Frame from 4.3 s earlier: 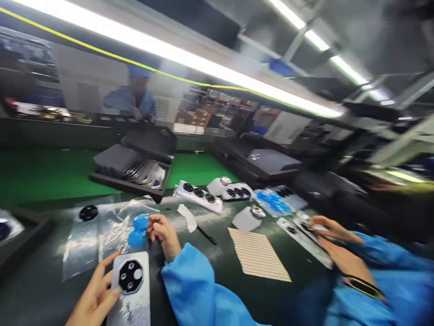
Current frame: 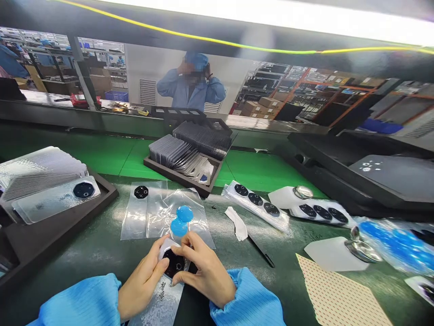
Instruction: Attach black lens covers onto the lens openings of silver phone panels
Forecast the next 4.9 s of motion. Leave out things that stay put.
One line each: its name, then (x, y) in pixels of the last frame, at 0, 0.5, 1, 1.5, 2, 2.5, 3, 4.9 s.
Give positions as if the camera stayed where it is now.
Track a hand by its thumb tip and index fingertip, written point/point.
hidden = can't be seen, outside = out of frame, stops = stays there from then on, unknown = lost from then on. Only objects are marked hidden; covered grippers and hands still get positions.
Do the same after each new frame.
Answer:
silver phone back panel: (163, 292) (164, 295) (157, 297) (160, 299) (163, 301) (169, 306) (52, 205) (35, 210)
round black lens cover: (174, 264) (174, 265) (169, 257) (171, 256) (174, 260) (179, 277) (90, 190) (82, 190)
clear sheet of six black lens covers: (256, 199) (256, 199) (256, 199) (256, 199) (256, 199) (256, 199) (256, 199) (249, 192)
left hand: (167, 256)/(169, 234) (167, 252)/(172, 236) (179, 262)/(173, 237) (178, 268)/(177, 244) (174, 264)/(177, 250) (181, 269)/(176, 265) (95, 203)/(94, 193) (175, 255)/(185, 250)
right hand: (166, 282)/(172, 254) (167, 281)/(172, 243) (176, 249)/(173, 245) (177, 257)/(174, 244) (181, 249)/(179, 251) (181, 251)/(181, 261) (183, 255)/(174, 248) (250, 189)/(253, 185)

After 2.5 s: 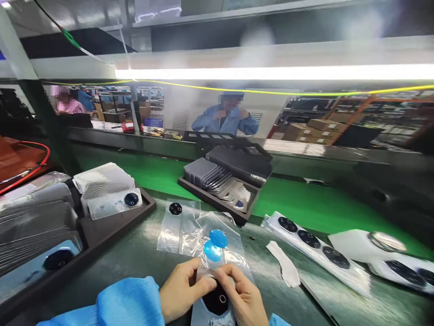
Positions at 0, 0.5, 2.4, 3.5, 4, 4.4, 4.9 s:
silver phone back panel: (213, 310) (127, 204) (112, 210) stops
round black lens cover: (216, 298) (143, 196) (133, 197) stops
clear sheet of six black lens covers: (309, 239) (309, 239) (303, 228) (311, 226) (311, 227) (299, 235) (275, 250)
left hand: (220, 288)/(213, 284) (146, 207)/(145, 199) (210, 275)/(221, 273) (208, 273)/(217, 271) (209, 273)/(217, 269) (209, 273)/(217, 268) (225, 253)/(230, 248)
right hand: (220, 270)/(218, 282) (222, 274)/(210, 266) (303, 223)/(307, 219) (304, 227)/(306, 219) (306, 223)/(310, 220) unknown

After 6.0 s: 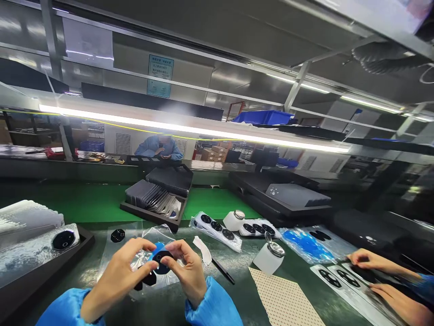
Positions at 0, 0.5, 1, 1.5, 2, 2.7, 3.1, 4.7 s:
clear sheet of six black lens covers: (153, 269) (155, 260) (157, 266) (157, 270) (169, 302) (163, 293) (163, 297) (153, 255)
left hand: (153, 259)/(154, 251) (160, 256)/(162, 258) (161, 259)/(166, 256) (161, 264)/(166, 263) (175, 258)/(178, 258) (163, 245)/(159, 243) (155, 308)/(160, 301) unknown
right hand: (162, 257)/(166, 252) (176, 254)/(177, 248) (173, 254)/(174, 254) (170, 253)/(168, 256) (177, 259)/(176, 265) (178, 248)/(178, 253) (182, 260)/(182, 250) (148, 223)/(143, 221)

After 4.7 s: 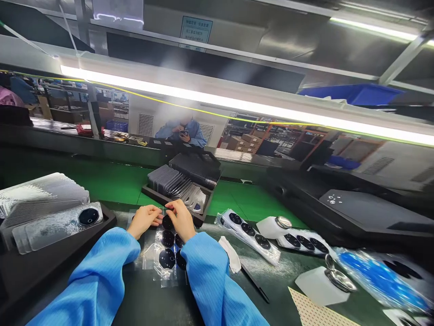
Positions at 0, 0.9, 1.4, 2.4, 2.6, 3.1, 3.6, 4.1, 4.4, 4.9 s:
clear plastic protective film: hidden (171, 246) (175, 245) hidden hidden (134, 250) (120, 242) stops
right hand: (169, 210)/(164, 208) (180, 234)/(178, 239) (188, 233)/(178, 231) unknown

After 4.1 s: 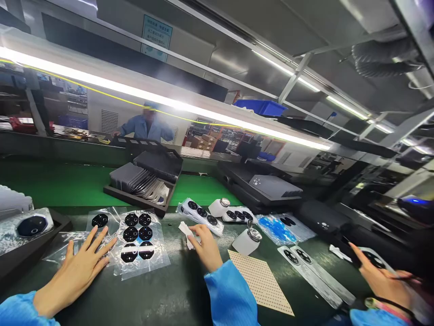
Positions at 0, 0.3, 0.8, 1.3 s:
left hand: (104, 255)/(116, 238) (114, 253)/(123, 232) (131, 278)/(145, 272) (149, 319)/outside
right hand: (188, 235)/(186, 230) (194, 239)/(192, 235) (195, 238)/(194, 240) (195, 235)/(195, 235)

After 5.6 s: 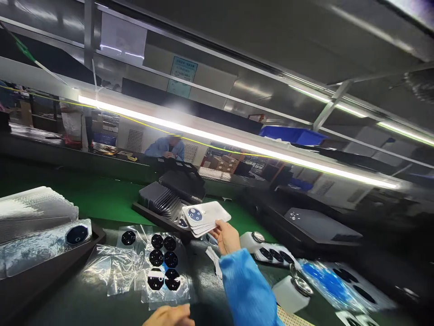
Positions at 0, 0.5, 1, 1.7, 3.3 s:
bunch of silver phone panels: (206, 217) (186, 293) outside outside outside
right hand: (214, 213)/(212, 215) (188, 314)/(185, 304) unknown

